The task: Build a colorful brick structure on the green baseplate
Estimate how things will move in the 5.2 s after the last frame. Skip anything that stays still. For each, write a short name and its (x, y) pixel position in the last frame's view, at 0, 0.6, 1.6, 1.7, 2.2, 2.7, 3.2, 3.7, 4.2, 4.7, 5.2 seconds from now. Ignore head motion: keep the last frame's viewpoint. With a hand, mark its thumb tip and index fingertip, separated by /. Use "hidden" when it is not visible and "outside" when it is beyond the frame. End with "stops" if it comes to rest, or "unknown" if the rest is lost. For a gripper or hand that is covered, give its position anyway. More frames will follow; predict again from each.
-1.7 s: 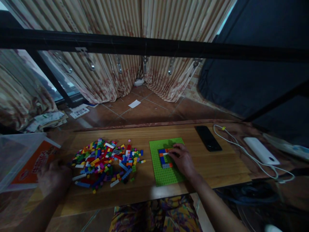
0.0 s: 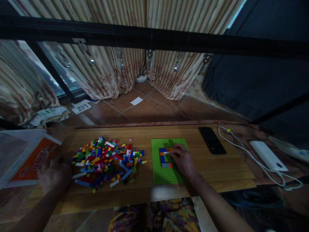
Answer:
right hand: (170, 152)/(169, 155) (166, 148)/(166, 145) (178, 144)/(173, 144) (181, 146)/(178, 145) (157, 173)/(161, 153) (163, 170)/(168, 150) (150, 175)/(149, 161) (118, 210)/(111, 207) (131, 183)/(126, 181) (132, 175)/(125, 176) (132, 173)/(129, 174)

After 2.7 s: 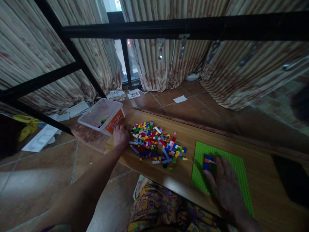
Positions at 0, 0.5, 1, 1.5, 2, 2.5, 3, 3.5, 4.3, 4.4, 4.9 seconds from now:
long light blue brick: (166, 153) (166, 153) (166, 153) (166, 153) (165, 153) (166, 152) (165, 152) (165, 152) (200, 172) (188, 171) (173, 162)
right hand: (205, 174)/(217, 158) (190, 171)/(192, 158) (156, 181)/(151, 176) (171, 168)/(166, 164) (172, 162)/(165, 160) (173, 161)/(169, 160) (169, 157)/(168, 156) (167, 154)/(166, 155) (203, 178)/(201, 173) (193, 176)/(190, 172) (174, 162)/(173, 161)

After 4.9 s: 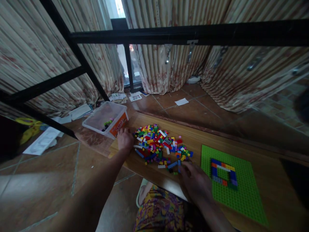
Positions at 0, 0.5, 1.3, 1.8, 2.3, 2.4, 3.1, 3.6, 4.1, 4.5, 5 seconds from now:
long white brick: (138, 147) (138, 147) (138, 143) (213, 178) (229, 171) (223, 169) (220, 167) (220, 167) (224, 168) (220, 166) (219, 165)
right hand: (181, 167)/(180, 164) (148, 152)/(144, 153) (142, 144)/(141, 145) (217, 178)/(208, 172) (236, 174)/(230, 173) (230, 172)/(224, 171) (225, 169)/(222, 171) (226, 169)/(221, 171) (239, 164)/(238, 159) (222, 165)/(230, 160) (221, 165)/(226, 162)

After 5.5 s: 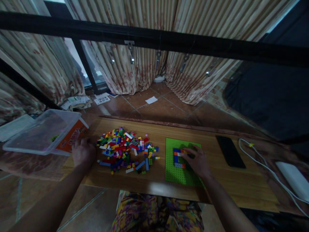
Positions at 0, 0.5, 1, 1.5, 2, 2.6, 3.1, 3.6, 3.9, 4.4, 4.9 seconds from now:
right hand: (183, 152)/(185, 149) (186, 154)/(188, 150) (195, 155)/(195, 150) (169, 167)/(176, 151) unknown

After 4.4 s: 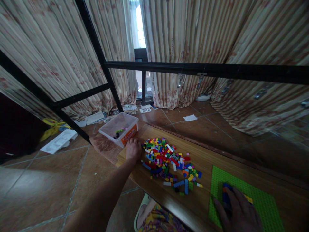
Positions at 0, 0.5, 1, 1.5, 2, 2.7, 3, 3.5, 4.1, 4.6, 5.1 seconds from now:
green and purple brick cluster: hidden hidden (165, 142) (167, 147) (175, 166) (175, 180) (172, 179) (171, 178) (173, 177) stops
left hand: (139, 142)/(139, 141) (138, 143)/(140, 141) (138, 144)/(140, 142) (137, 144)/(140, 142) (164, 157)/(168, 160) (182, 183)/(178, 181) (180, 182)/(176, 181) (179, 179)/(175, 180) (179, 178)/(175, 179) (180, 178)/(177, 180) (178, 180)/(179, 175)
right hand: (217, 204)/(225, 189) (218, 196)/(222, 184) (163, 146)/(160, 137) (168, 151)/(166, 139) unknown

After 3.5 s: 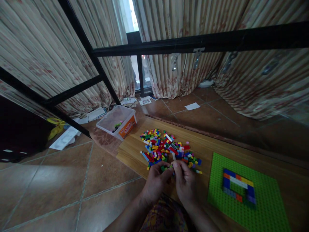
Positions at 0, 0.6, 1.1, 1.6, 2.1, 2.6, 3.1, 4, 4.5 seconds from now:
green and purple brick cluster: (168, 168) (170, 166) (171, 166) (170, 165) (172, 162) (168, 163) (170, 162) (170, 158) (167, 158)
left hand: (176, 168)/(173, 169) (176, 167)/(173, 168) (177, 167)/(175, 169) (176, 168)/(177, 164) (173, 165)/(172, 163) (173, 168)/(172, 165) (172, 165)/(172, 162) (171, 159)/(170, 157) (172, 161)/(170, 159)
right hand: (175, 164)/(171, 169) (179, 158)/(175, 166) (179, 158)/(175, 165) (176, 156)/(173, 163) (184, 154)/(177, 158) (172, 157)/(170, 165) (177, 155)/(172, 163) (179, 153)/(176, 158) (169, 157)/(168, 162)

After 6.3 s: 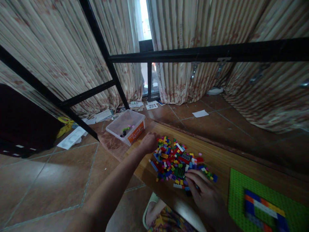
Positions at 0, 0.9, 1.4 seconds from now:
left hand: (156, 142)/(161, 139) (164, 141)/(161, 141) (162, 134)/(159, 141)
right hand: (189, 179)/(184, 176) (192, 183)/(187, 180) (196, 181)/(191, 178)

